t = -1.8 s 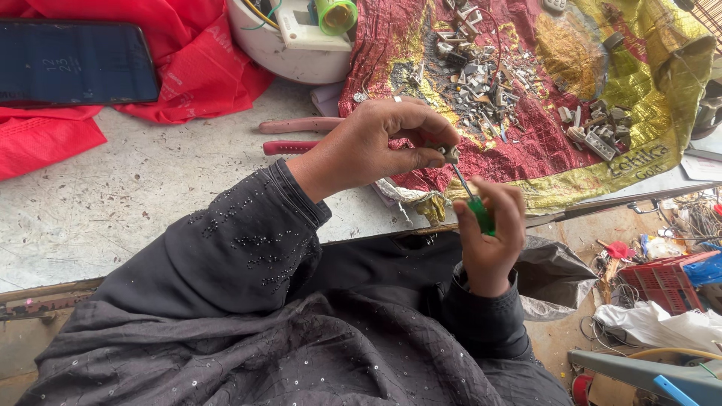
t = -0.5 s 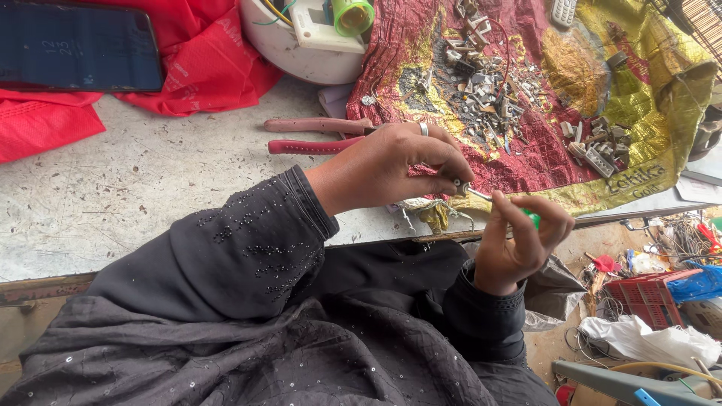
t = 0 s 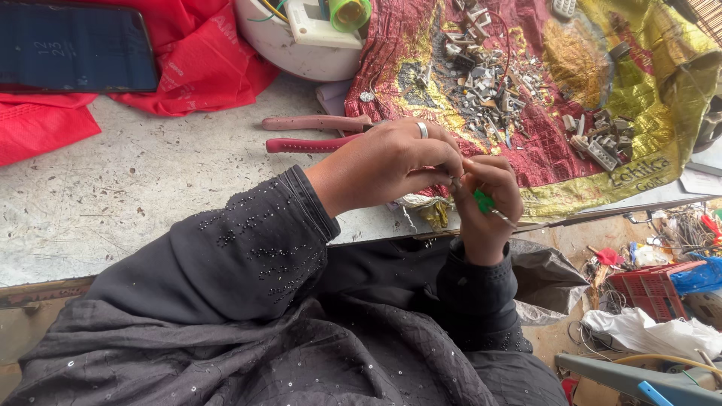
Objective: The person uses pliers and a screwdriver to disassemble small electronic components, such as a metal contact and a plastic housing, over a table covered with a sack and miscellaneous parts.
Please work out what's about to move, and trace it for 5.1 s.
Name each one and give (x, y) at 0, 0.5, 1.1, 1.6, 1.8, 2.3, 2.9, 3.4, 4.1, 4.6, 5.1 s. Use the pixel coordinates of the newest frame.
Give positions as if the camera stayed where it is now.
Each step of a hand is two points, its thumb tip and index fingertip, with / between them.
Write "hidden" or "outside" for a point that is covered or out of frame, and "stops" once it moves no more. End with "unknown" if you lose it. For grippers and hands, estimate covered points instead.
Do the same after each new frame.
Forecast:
pliers with pink and red handles: (347, 131) (347, 131) (359, 134) (408, 117) (451, 144) (445, 169) (443, 169) (442, 170) (439, 168) (440, 166) (433, 151)
green-handled screwdriver: (491, 209) (477, 217) (499, 214) (509, 209) (513, 206) (514, 203) (516, 203) (517, 204) (512, 206) (513, 205) (509, 199)
small plastic housing with metal contact: (457, 180) (457, 180) (470, 165) (490, 163) (496, 164) (497, 172) (500, 169) (501, 167) (497, 166) (495, 162) (497, 159)
left hand: (449, 185)/(459, 173) (449, 176)/(455, 162) (326, 164)/(316, 110) (356, 142)/(354, 87) (392, 173)/(397, 111) (400, 162)/(401, 145) (405, 164)/(403, 157) (405, 166)/(400, 161) (406, 165)/(397, 140) (396, 198)/(419, 130) (407, 172)/(422, 110)
right hand: (450, 179)/(467, 163) (449, 186)/(469, 173) (471, 175)/(487, 163) (493, 173)/(503, 163) (496, 172)/(507, 160) (494, 172)/(504, 156) (501, 173)/(509, 157) (504, 172)/(512, 154) (497, 172)/(504, 155) (500, 173)/(511, 156) (497, 166)/(503, 157)

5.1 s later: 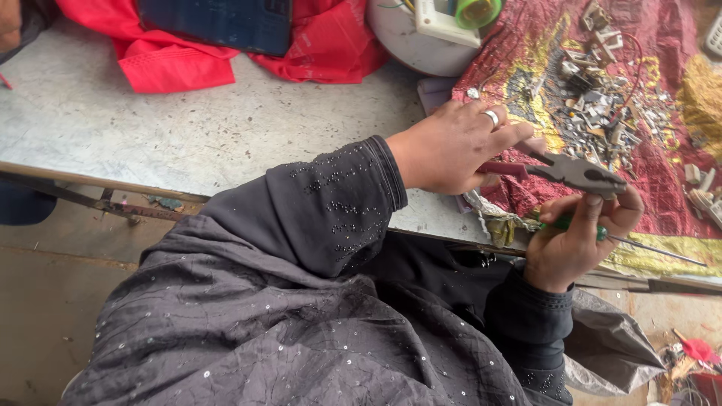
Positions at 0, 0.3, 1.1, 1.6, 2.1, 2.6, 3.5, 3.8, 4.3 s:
pliers with pink and red handles: (535, 161) (526, 163) (511, 167) (506, 171) (514, 163) (512, 173) (519, 185) (522, 167) (527, 171)
green-handled screwdriver: (606, 235) (597, 236) (594, 236) (587, 234) (569, 240) (570, 238) (577, 247) (606, 212) (613, 206)
small plastic housing with metal contact: (602, 189) (595, 191) (572, 198) (573, 203) (580, 190) (576, 202) (599, 213) (627, 164) (621, 152)
left hand: (496, 182)/(531, 122) (484, 172)/(514, 114) (486, 159)/(494, 139) (489, 176)/(495, 149) (497, 169)/(500, 148) (498, 179)/(497, 156) (498, 196)/(503, 174) (495, 192)/(499, 174) (488, 205)/(499, 210)
right hand: (600, 196)/(610, 189) (593, 199)/(613, 187) (580, 208)/(577, 187) (589, 212)/(567, 196) (527, 200)/(596, 195) (547, 202)/(595, 197) (569, 208)/(615, 200) (601, 174)/(645, 157) (587, 164)/(644, 147)

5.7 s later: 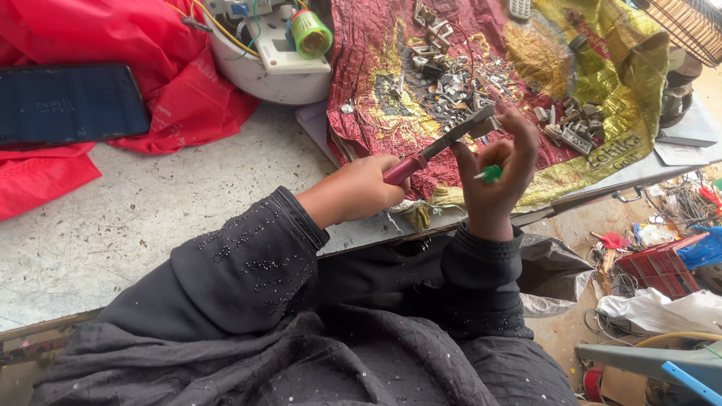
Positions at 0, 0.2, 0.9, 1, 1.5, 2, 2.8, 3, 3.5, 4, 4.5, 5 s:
pliers with pink and red handles: (420, 159) (419, 158) (424, 166) (425, 170) (424, 165) (420, 167) (410, 148) (407, 146) (407, 151) (400, 159) (405, 166) (411, 162)
green-handled screwdriver: (489, 174) (486, 168) (513, 168) (511, 181) (495, 188) (480, 188) (482, 192) (479, 194) (477, 196) (466, 206) (466, 219) (470, 225)
small plastic housing with metal contact: (482, 125) (479, 125) (498, 134) (507, 139) (492, 154) (477, 174) (469, 175) (466, 172) (464, 174) (448, 174) (459, 194) (459, 195)
left hand: (399, 194)/(400, 184) (399, 192)/(397, 185) (401, 198)/(400, 180) (401, 201)/(402, 182) (394, 189)/(389, 162) (409, 178)/(399, 153) (393, 139)/(415, 100) (387, 137)/(410, 93) (376, 134)/(412, 103) (372, 156)/(407, 112) (376, 147)/(417, 116) (396, 161)/(424, 116)
right hand: (463, 145)/(508, 116) (457, 138)/(499, 112) (515, 142)/(488, 147) (502, 152)/(516, 131) (481, 161)/(512, 133) (508, 176)/(474, 171) (475, 182)/(465, 153) (469, 184)/(457, 155) (461, 181)/(452, 156) (449, 184)/(452, 160) (448, 202)/(459, 172) (455, 201)/(463, 180)

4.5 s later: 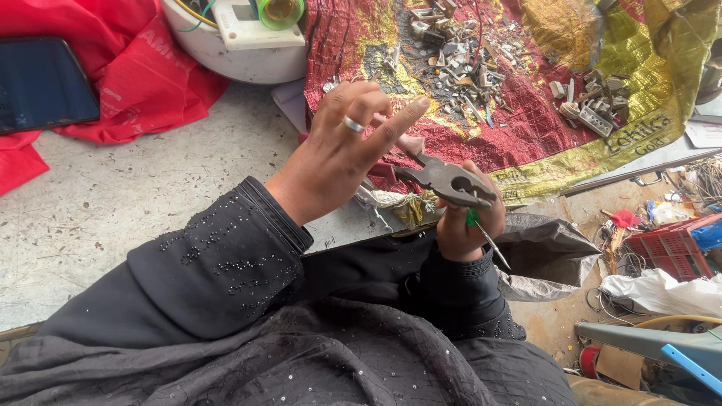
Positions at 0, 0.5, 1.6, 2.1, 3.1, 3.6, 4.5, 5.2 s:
pliers with pink and red handles: (406, 161) (414, 157) (403, 158) (403, 157) (395, 164) (396, 168) (396, 153) (389, 151)
green-handled screwdriver: (474, 220) (478, 225) (470, 213) (473, 213) (462, 223) (466, 223) (466, 217) (459, 216)
small plastic housing with metal contact: (468, 191) (468, 190) (456, 179) (461, 182) (446, 201) (452, 194) (447, 186) (440, 188)
left hand: (373, 135)/(423, 103) (396, 153)/(432, 104) (389, 177)/(416, 110) (393, 158)/(419, 110) (389, 135)/(407, 120) (387, 166)/(398, 139) (375, 138)/(401, 111) (368, 139)/(389, 108)
right hand: (454, 200)/(469, 164) (463, 199)/(473, 172) (449, 183)/(462, 164) (455, 190)/(465, 156) (447, 193)/(451, 173) (449, 185)/(456, 165) (439, 191)/(442, 166) (424, 184)/(439, 164)

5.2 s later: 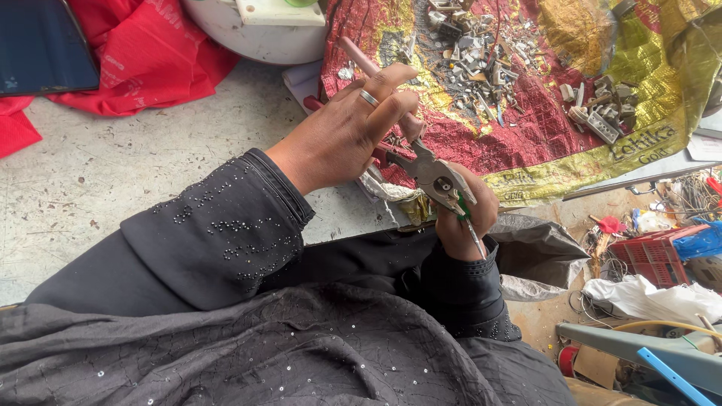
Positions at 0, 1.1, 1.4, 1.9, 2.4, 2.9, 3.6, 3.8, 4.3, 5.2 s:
green-handled screwdriver: (467, 219) (463, 215) (462, 216) (460, 216) (460, 217) (487, 195) (472, 195) (473, 192) (468, 203) (458, 197)
small plastic housing with metal contact: (449, 189) (448, 187) (447, 185) (448, 186) (447, 181) (464, 159) (466, 169) (462, 162) (448, 173) (457, 164)
left hand: (379, 134)/(408, 104) (382, 135)/(406, 105) (394, 130)/(407, 104) (383, 145)/(397, 131) (383, 151)/(394, 141) (380, 154)/(393, 128) (387, 156)/(399, 128) (391, 157)/(397, 131) (384, 139)/(397, 129) (377, 160)/(393, 129)
right hand: (434, 184)/(449, 164) (436, 181)/(445, 162) (436, 183)/(442, 161) (433, 184)/(440, 163) (435, 187)/(443, 168) (463, 171)/(451, 149) (437, 167)/(481, 153) (439, 175)/(465, 145) (427, 181)/(469, 153) (423, 166)/(451, 170)

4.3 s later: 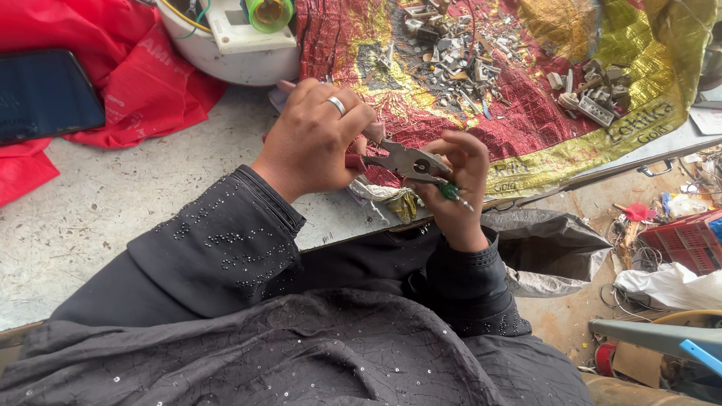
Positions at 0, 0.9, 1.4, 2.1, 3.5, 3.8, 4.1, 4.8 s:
pliers with pink and red handles: (371, 151) (373, 150) (368, 145) (365, 145) (371, 150) (377, 156) (376, 161) (378, 170)
green-handled screwdriver: (452, 194) (442, 189) (463, 184) (467, 172) (472, 173) (471, 189) (471, 190) (467, 186)
small plastic housing with metal contact: (426, 167) (437, 157) (436, 148) (431, 149) (436, 156) (437, 175) (436, 184) (428, 198)
left hand: (359, 143)/(369, 131) (360, 163)/(370, 133) (355, 155)/(366, 131) (356, 159)/(359, 133) (365, 164)/(372, 136) (362, 148)/(382, 132) (363, 145)/(384, 133) (365, 148)/(389, 138)
right hand: (410, 177)/(446, 145) (405, 164)/(431, 164) (446, 166)/(434, 148) (431, 162)/(420, 154) (447, 158)/(424, 156) (453, 179)/(428, 160) (453, 191)/(422, 173) (442, 180)/(418, 165)

